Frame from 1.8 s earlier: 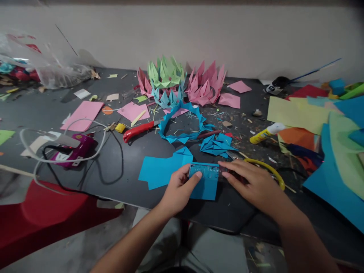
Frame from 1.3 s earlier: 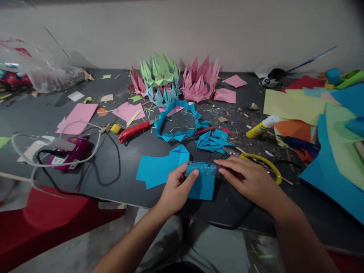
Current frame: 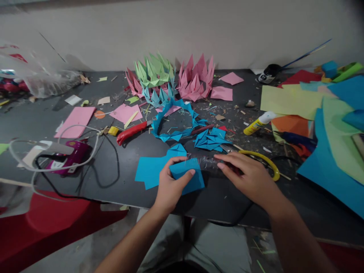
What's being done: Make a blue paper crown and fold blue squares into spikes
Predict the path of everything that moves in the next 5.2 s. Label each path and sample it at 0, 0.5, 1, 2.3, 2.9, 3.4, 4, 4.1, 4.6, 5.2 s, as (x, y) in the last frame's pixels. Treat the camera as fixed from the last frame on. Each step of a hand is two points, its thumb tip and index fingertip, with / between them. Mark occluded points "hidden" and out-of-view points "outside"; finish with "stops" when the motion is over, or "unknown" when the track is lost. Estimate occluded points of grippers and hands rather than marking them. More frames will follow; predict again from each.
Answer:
blue paper square: (189, 176) (190, 175) (193, 167) (197, 169) (198, 170) (198, 171) (198, 171) (198, 171) (197, 171) (156, 160)
clear plastic ruler: (208, 162) (198, 163) (200, 160) (203, 162) (203, 163) (203, 163) (204, 163) (204, 163) (204, 163) (221, 145)
left hand: (193, 169)/(185, 162) (184, 167)/(177, 159) (184, 159)/(182, 155) (190, 160)/(189, 152) (190, 162)/(192, 156) (190, 162)/(191, 156) (188, 161)/(190, 155) (188, 160)/(189, 154) (188, 160)/(189, 154) (149, 149)/(148, 143)
right hand: (221, 164)/(214, 158) (213, 167)/(206, 160) (211, 162)/(205, 154) (214, 162)/(208, 157) (215, 162)/(209, 158) (214, 163)/(210, 160) (219, 163)/(212, 161) (220, 163)/(212, 161) (221, 163)/(214, 162) (234, 151)/(227, 145)

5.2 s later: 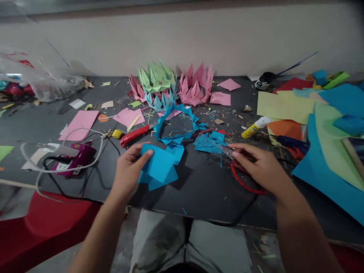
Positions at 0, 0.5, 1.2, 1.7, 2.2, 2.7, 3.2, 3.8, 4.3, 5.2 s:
blue paper square: (158, 162) (122, 150) (128, 152) stops
folded blue paper spike: (176, 152) (176, 152) (180, 157) (204, 170) (200, 172) (199, 176) (200, 182) stops
left hand: (153, 152)/(151, 146) (152, 149)/(150, 147) (175, 165)/(177, 164) (191, 172)/(189, 163) (193, 167)/(191, 166) (190, 167)/(188, 168) (193, 175)/(194, 172) (195, 179)/(197, 174) (194, 181)/(197, 177) (194, 180)/(197, 177)
right hand: (233, 154)/(226, 148) (230, 147)/(223, 141) (185, 172)/(178, 164) (204, 168)/(201, 154) (207, 164)/(206, 166) (203, 165)/(201, 166) (204, 172)/(197, 170) (207, 177)/(197, 177) stops

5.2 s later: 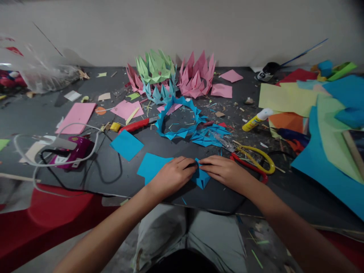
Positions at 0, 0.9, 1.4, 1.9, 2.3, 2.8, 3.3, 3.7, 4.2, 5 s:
folded blue paper spike: (201, 175) (203, 174) (201, 176) (202, 177) (200, 175) (200, 165) (198, 168) (197, 167) (197, 167) (201, 163)
left hand: (193, 172)/(196, 169) (200, 180)/(200, 166) (195, 195)/(196, 171) (197, 164)/(206, 161) (193, 164)/(202, 161) (190, 163)/(188, 164) (188, 163)/(190, 163) (187, 163)/(190, 164) (186, 171)/(184, 168) (194, 176)/(194, 166)
right hand: (206, 170)/(198, 170) (211, 173)/(207, 174) (202, 165)/(195, 159) (213, 170)/(212, 162) (210, 176)/(210, 171) (207, 161)/(199, 154) (200, 162)/(195, 160) (202, 164)/(195, 162) (201, 164)/(195, 164) (212, 158)/(207, 157)

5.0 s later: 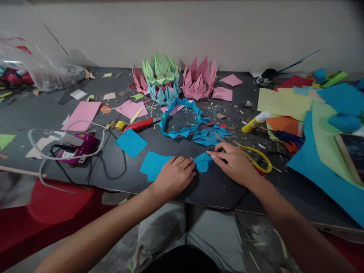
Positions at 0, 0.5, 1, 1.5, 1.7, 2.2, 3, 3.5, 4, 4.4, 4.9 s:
left hand: (196, 174)/(196, 164) (198, 167)/(194, 165) (193, 165)/(196, 164) (190, 166)/(192, 166) (191, 168)/(188, 169) (194, 176)/(195, 169) (194, 175)/(195, 168) (195, 174)/(196, 166) (197, 176)/(198, 167) (201, 186)/(200, 167) (190, 173)/(196, 169)
right hand: (213, 156)/(209, 156) (204, 169)/(200, 166) (201, 162)/(201, 164) (202, 159)/(201, 161) (202, 158)/(201, 161) (201, 158)/(201, 162) (202, 158)/(204, 162) (202, 159)/(204, 162) (202, 159)/(207, 159) (204, 168)/(201, 165) (213, 166)/(211, 172)

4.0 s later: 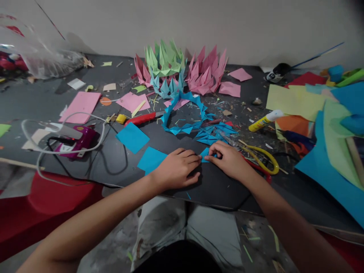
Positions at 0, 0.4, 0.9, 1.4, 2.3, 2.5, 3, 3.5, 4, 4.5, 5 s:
folded blue paper spike: (205, 155) (208, 156) (207, 156) (210, 155) (203, 158) (202, 161) (203, 169) (201, 170) (198, 158) (194, 159) (193, 160)
left hand: (201, 175)/(201, 165) (204, 185)/(203, 165) (193, 171)/(200, 167) (205, 159)/(212, 153) (201, 160)/(201, 153) (201, 161)/(204, 152) (200, 169)/(199, 158) (197, 165)/(199, 161) (192, 156)/(194, 156) (188, 157)/(190, 157) (185, 157)/(189, 159)
right hand: (206, 157)/(211, 157) (207, 166)/(204, 163) (217, 165)/(214, 170) (217, 164)/(213, 169) (209, 161)/(210, 152) (207, 163)/(205, 155) (207, 166)/(202, 159) (205, 166)/(203, 166) (200, 159)/(197, 151) (197, 157)/(190, 152) (198, 158)/(191, 156)

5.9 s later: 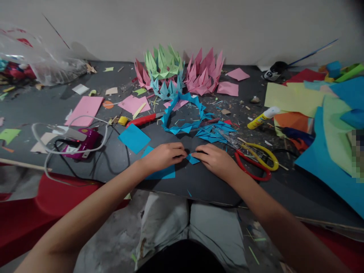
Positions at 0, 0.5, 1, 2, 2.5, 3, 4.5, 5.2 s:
folded blue paper spike: (193, 159) (195, 159) (195, 158) (195, 154) (196, 154) (197, 153) stops
left hand: (184, 157)/(186, 159) (188, 168)/(187, 160) (192, 173)/(191, 158) (190, 156)/(192, 154) (194, 162)/(195, 157) (192, 162)/(191, 164) (195, 169)/(194, 165) (195, 157)/(195, 148)
right hand: (199, 157)/(190, 156) (199, 155)/(190, 156) (197, 158)/(190, 154) (199, 160)/(196, 162) (198, 155)/(199, 157) (199, 154)/(199, 157) (203, 154)/(202, 155) (204, 151)/(200, 151)

